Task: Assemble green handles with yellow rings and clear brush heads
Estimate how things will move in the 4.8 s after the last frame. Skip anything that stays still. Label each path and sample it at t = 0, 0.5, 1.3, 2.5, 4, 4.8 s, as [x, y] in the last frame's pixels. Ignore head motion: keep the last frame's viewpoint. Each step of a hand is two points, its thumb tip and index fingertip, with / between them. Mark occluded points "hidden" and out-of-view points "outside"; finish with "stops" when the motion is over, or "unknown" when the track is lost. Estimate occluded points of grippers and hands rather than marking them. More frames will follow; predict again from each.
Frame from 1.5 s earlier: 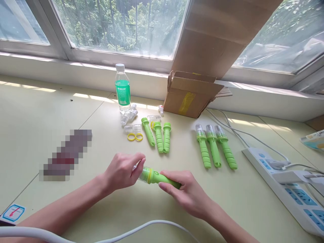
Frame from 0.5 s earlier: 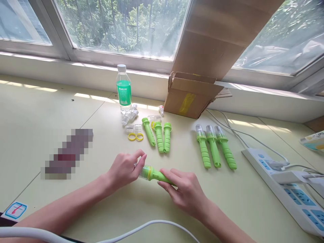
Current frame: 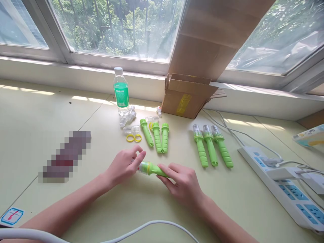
green handle with clear cap: [155, 170] [155, 175] [154, 171] [155, 178] [186, 142] [187, 143]
left hand: [144, 154]/[143, 158] [143, 156]/[143, 163] [145, 152]/[142, 163] [142, 165]/[147, 163] [142, 153]/[145, 142] [143, 157]/[147, 152]
right hand: [162, 175]/[158, 168] [160, 181]/[159, 172] [160, 176]/[161, 167] [167, 184]/[169, 187] [188, 152]/[187, 136] [183, 154]/[184, 143]

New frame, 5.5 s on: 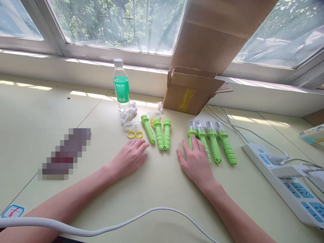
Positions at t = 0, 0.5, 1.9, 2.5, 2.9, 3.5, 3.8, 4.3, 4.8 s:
left hand: [144, 154]/[149, 149] [144, 155]/[149, 149] [144, 150]/[146, 152] [142, 139]/[142, 141] [141, 138]/[141, 139] [142, 140]/[140, 140] [142, 140]/[141, 141] [144, 148]/[144, 149] [141, 149]/[143, 146]
right hand: [180, 150]/[182, 142] [179, 151]/[180, 141] [168, 159]/[166, 145] [168, 159]/[166, 146] [168, 160]/[165, 146] [168, 159]/[165, 146] [168, 160]/[166, 146] [168, 159]/[166, 146] [172, 157]/[168, 147]

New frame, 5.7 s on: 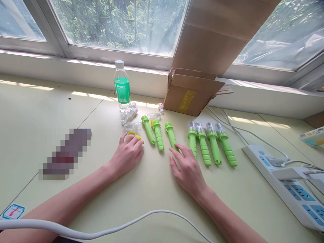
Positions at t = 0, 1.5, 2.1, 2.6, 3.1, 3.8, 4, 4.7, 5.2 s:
green ribbed handle without cap: [172, 137] [171, 145] [171, 146] [171, 148] [171, 148] [177, 142] [171, 147] [166, 153] [165, 152]
yellow ring: [138, 137] [139, 142] [139, 143] [140, 144] [139, 141] [139, 141] [141, 141] [145, 142] [145, 141]
left hand: [141, 150]/[143, 147] [138, 144]/[142, 143] [138, 145]/[143, 142] [139, 147]/[143, 145] [139, 145]/[142, 140] [141, 145]/[142, 139] [143, 145]/[142, 139] [146, 144]/[145, 137] [146, 147]/[148, 137]
right hand: [173, 158]/[169, 149] [170, 159]/[172, 158] [171, 160]/[171, 148] [173, 160]/[172, 146] [171, 159]/[173, 145] [183, 155]/[183, 143] [184, 157]/[180, 149] [181, 161]/[174, 154] [173, 162]/[171, 151]

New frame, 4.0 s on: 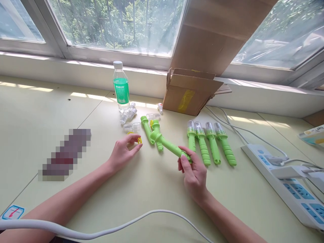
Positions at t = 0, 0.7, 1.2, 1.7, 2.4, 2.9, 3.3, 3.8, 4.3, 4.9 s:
green ribbed handle without cap: [170, 146] [165, 153] [164, 152] [162, 154] [162, 154] [162, 156] stops
left hand: [142, 145]/[142, 139] [145, 144]/[145, 137] [145, 147]/[147, 137] [146, 149]/[148, 137] [147, 149]/[147, 135] [145, 146]/[143, 144] [145, 147]/[142, 146] [146, 148]/[141, 146] stops
right hand: [183, 157]/[179, 148] [180, 161]/[174, 153] [172, 162]/[170, 151] [171, 165]/[167, 153] [170, 166]/[167, 154] [170, 167]/[166, 154] [170, 167]/[167, 155] stops

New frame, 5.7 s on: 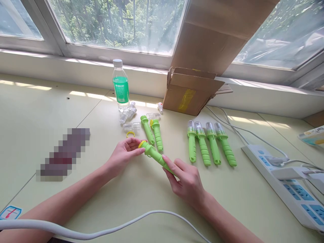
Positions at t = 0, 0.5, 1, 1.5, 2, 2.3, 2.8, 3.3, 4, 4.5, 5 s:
yellow ring: [142, 144] [144, 145] [144, 143] [143, 144] [143, 143] [144, 143] [143, 143] [146, 146] stops
left hand: [145, 149]/[142, 145] [147, 150]/[142, 149] [146, 151]/[143, 146] [145, 150]/[142, 146] [145, 150]/[140, 148] [144, 151]/[142, 146] [144, 149]/[140, 148] [146, 153]/[143, 150] [147, 155]/[145, 150] [147, 155]/[143, 153] [146, 155]/[146, 150]
right hand: [169, 168]/[162, 157] [169, 169]/[162, 157] [168, 170]/[164, 155] [168, 169]/[164, 155] [168, 170]/[164, 156] [168, 167]/[163, 156] [168, 164]/[160, 157] [163, 169]/[161, 163] [166, 166]/[162, 169] [163, 171]/[163, 171] [163, 168]/[162, 169]

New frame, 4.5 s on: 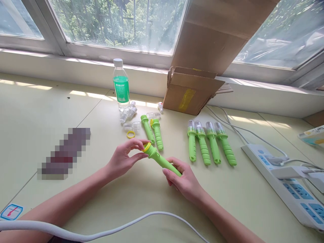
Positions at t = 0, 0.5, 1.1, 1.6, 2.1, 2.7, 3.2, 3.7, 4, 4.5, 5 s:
left hand: [147, 154]/[144, 152] [146, 154]/[146, 150] [146, 155]/[146, 151] [146, 155]/[145, 152] [147, 156]/[145, 155] [147, 156]/[146, 153] [148, 157]/[146, 154] [148, 157]/[147, 154] [148, 158]/[147, 156] [150, 161]/[147, 155] [152, 165]/[148, 155]
right hand: [163, 170]/[163, 170] [164, 167]/[162, 168] [166, 165]/[163, 169] [167, 164]/[163, 171] [167, 164]/[165, 172] [164, 166]/[163, 168] [166, 163]/[166, 176] [163, 167]/[164, 175] [165, 165]/[163, 176] [160, 172]/[160, 168] [162, 170]/[164, 178]

